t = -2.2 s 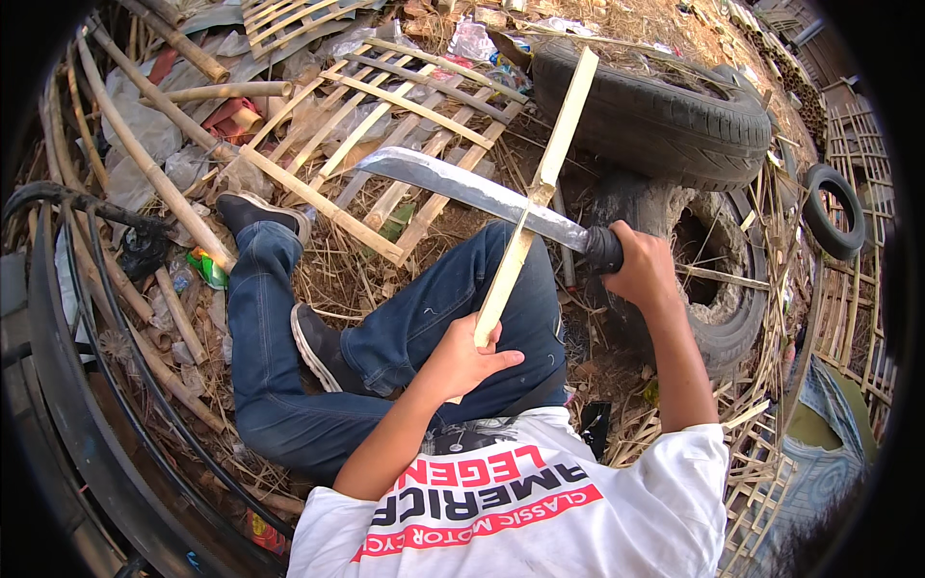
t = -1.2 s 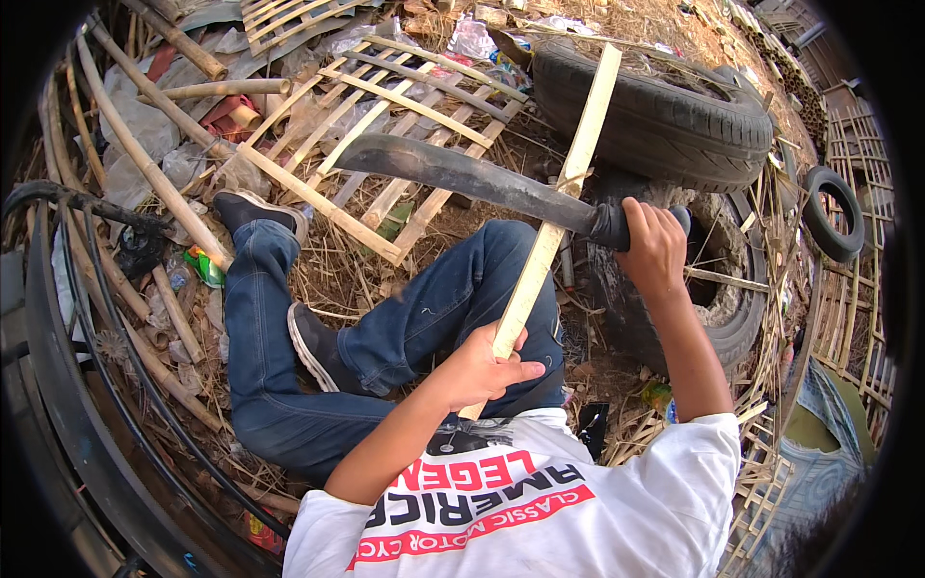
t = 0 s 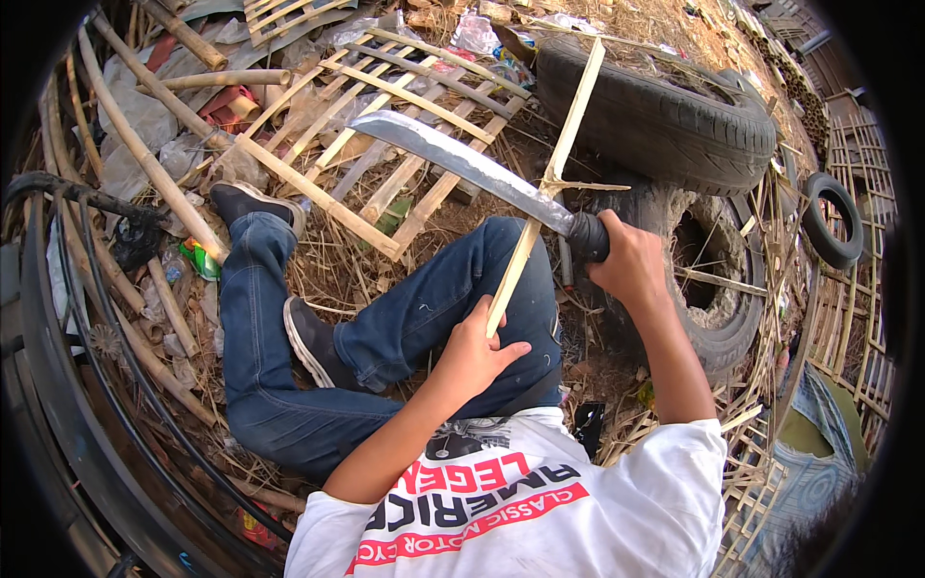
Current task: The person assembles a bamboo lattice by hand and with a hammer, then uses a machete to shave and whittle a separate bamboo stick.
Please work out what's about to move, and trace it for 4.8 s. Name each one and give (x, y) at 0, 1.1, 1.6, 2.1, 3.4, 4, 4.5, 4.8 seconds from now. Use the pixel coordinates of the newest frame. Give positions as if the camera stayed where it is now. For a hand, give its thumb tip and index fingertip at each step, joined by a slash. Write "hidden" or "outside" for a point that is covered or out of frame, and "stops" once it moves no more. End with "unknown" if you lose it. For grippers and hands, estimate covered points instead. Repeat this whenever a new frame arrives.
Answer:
machete with black wrapped handle: (499, 182) (628, 142) (547, 167) (631, 143) (570, 183) (614, 138) (641, 155) (512, 196)
flat pale bamboo strip: (539, 214) (541, 227) (557, 209) (537, 223) (344, 196) (417, 190) (446, 249) (497, 206)
left hand: (529, 350)/(503, 328) (538, 351)/(511, 328) (530, 340)/(503, 318) (514, 348)/(488, 328) (435, 280)/(451, 290) (414, 283)/(337, 223) (377, 276)/(373, 253) (450, 301)/(436, 281)
right hand: (602, 256)/(608, 225) (670, 233)/(683, 217) (621, 268)/(632, 242) (655, 238)/(671, 211) (494, 335)/(519, 310) (569, 321)/(592, 290) (674, 278)/(683, 241) (611, 303)/(619, 263)

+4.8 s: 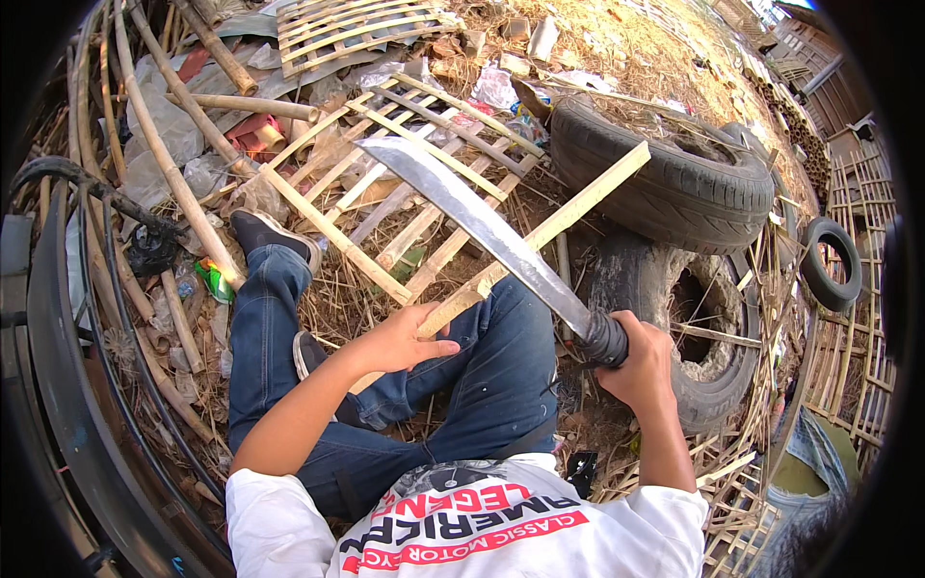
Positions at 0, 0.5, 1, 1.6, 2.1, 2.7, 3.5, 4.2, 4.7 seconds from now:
machete with black wrapped handle: (517, 257) (525, 209) (527, 227) (707, 161) (491, 292) (585, 205) (519, 267) (626, 201) (698, 177)
flat pale bamboo strip: (503, 266) (519, 297) (541, 300) (518, 285) (554, 297) (546, 316) (557, 319) (545, 311) (520, 310)
left hand: (455, 351)/(443, 331) (496, 395)/(474, 380) (502, 404)/(483, 390) (466, 407)/(448, 390) (467, 383)/(468, 410) (467, 384)/(478, 409) (479, 388)/(481, 399) (463, 393)/(468, 399) (444, 388)/(450, 394)
right hand: (604, 359)/(612, 322) (613, 292)/(622, 269) (627, 297)/(638, 275) (720, 255)/(730, 252) (614, 336)/(628, 304) (656, 301)/(672, 279) (624, 334)/(637, 310) (690, 292)/(704, 274) (717, 269)/(729, 262)

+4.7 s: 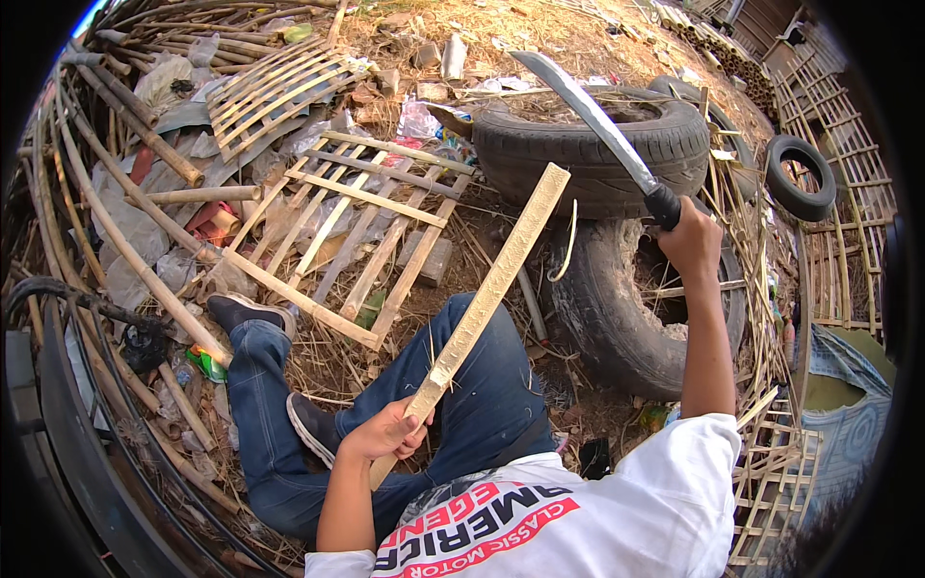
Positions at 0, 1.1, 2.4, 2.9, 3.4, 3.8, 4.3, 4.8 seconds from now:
machete with black wrapped handle: (619, 144) (446, 318) (437, 297) (452, 310) (461, 297) (459, 310) (539, 193) (578, 153)
flat pale bamboo strip: (471, 327) (506, 322) (470, 312) (495, 309) (500, 312) (509, 315) (499, 304) (518, 315)
left hand: (414, 414)/(429, 419) (498, 416)/(466, 403) (483, 425)/(455, 401) (494, 421)/(466, 399) (488, 428)/(457, 404) (492, 428)/(461, 399) (489, 431)/(461, 401) (489, 435)/(462, 402)
right hand: (665, 228)/(675, 217) (560, 347)/(564, 323) (559, 315)/(556, 291) (576, 293)/(576, 271) (580, 303)/(577, 274) (586, 294)/(585, 271) (634, 254)/(641, 236) (655, 241)/(665, 226)

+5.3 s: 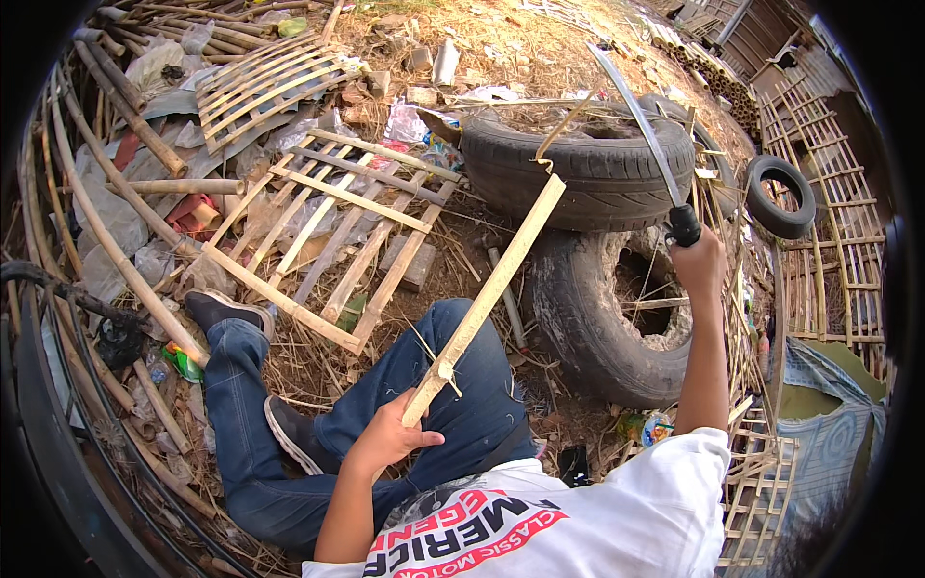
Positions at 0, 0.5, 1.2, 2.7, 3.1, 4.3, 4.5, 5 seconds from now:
machete with black wrapped handle: (658, 155) (521, 214) (419, 263) (510, 164) (404, 297) (435, 262) (464, 234) (435, 288)
flat pale bamboo strip: (467, 329) (406, 291) (262, 340) (434, 322) (454, 293) (484, 304) stops
left hand: (450, 440)/(429, 410) (402, 420)/(407, 394) (301, 383)/(332, 362) (436, 405)/(402, 396) (458, 403)/(421, 394) (484, 422)/(455, 406) (485, 425)/(456, 409) (475, 430)/(448, 413)
right hand: (677, 243)/(686, 237) (530, 335)/(542, 330) (435, 417)/(439, 398) (586, 276)/(591, 254) (525, 324)/(526, 292) (555, 288)/(557, 261) (576, 271)/(575, 243) (554, 287)/(557, 265)

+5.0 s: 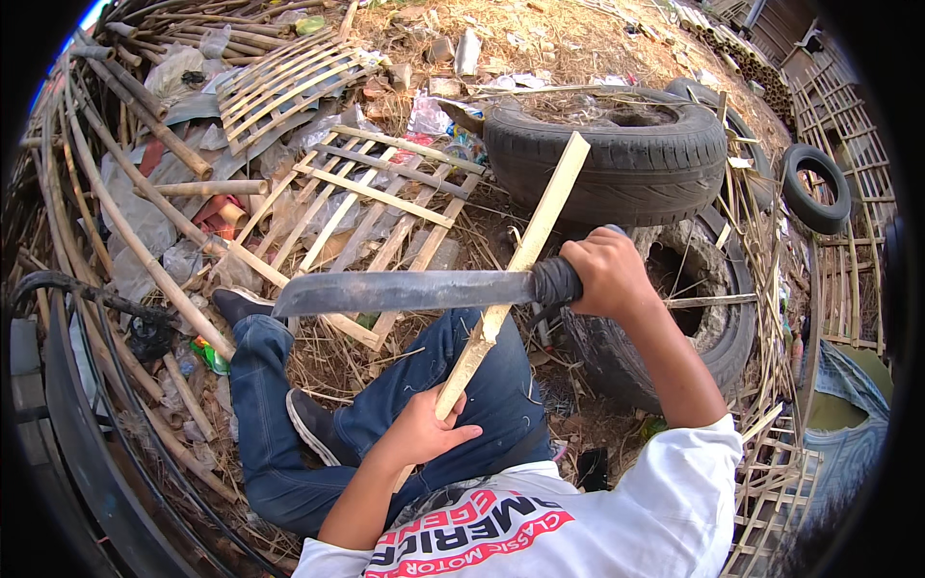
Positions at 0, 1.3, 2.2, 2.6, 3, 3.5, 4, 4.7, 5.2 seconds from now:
machete with black wrapped handle: (448, 289) (404, 332) (391, 337) (400, 300) (604, 81) (404, 207) (379, 273) (435, 277) (419, 277)
flat pale bamboo strip: (497, 308) (451, 322) (447, 306) (445, 313) (432, 315) (400, 310) (441, 304) (457, 322) (458, 320)
left hand: (483, 435)/(457, 416) (449, 463)/(430, 434) (447, 451)/(428, 430) (446, 449)/(427, 428) (434, 456)/(419, 435) (414, 441)/(395, 422) (435, 439)/(412, 421) (460, 442)/(438, 422) (467, 435)/(440, 416)
right hand: (573, 289)/(575, 266) (533, 325)/(522, 294) (511, 293)/(505, 272) (521, 290)/(521, 262) (628, 190)/(636, 182) (440, 357)/(452, 343) (492, 364)/(496, 337) (552, 282)/(550, 257) (541, 313)/(540, 286)

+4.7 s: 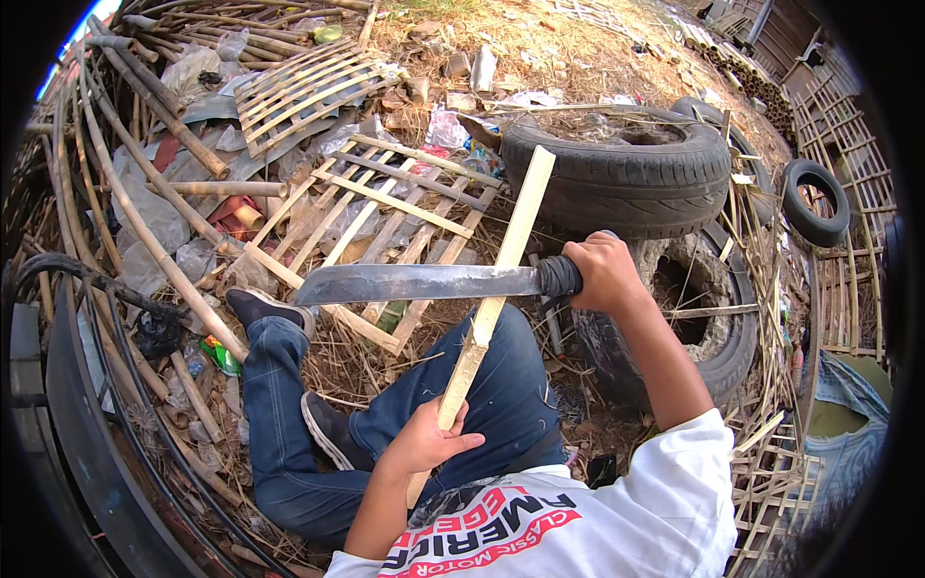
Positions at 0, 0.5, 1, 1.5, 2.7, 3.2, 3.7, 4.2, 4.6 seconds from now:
machete with black wrapped handle: (462, 282) (446, 283) (464, 266) (493, 225) (498, 226) (517, 216) (534, 214) (616, 209) (516, 238)
flat pale bamboo strip: (483, 325) (484, 323) (500, 319) (510, 324) (480, 329) (497, 341) (491, 319) (482, 323) (484, 336)
left hand: (483, 442)/(462, 422) (491, 435)/(465, 416) (492, 442)/(471, 420) (494, 448)/(476, 425) (471, 467)/(450, 441) (479, 466)/(458, 445) (472, 459)/(450, 436) (472, 451)/(449, 433) (448, 456)/(430, 435)
right hand: (572, 289)/(572, 265) (561, 319)/(561, 293) (580, 283)/(582, 261) (608, 269)/(613, 246) (602, 270)/(603, 244) (619, 252)/(622, 230) (588, 311)/(599, 298) (576, 346)/(580, 336) (557, 386)/(555, 370)

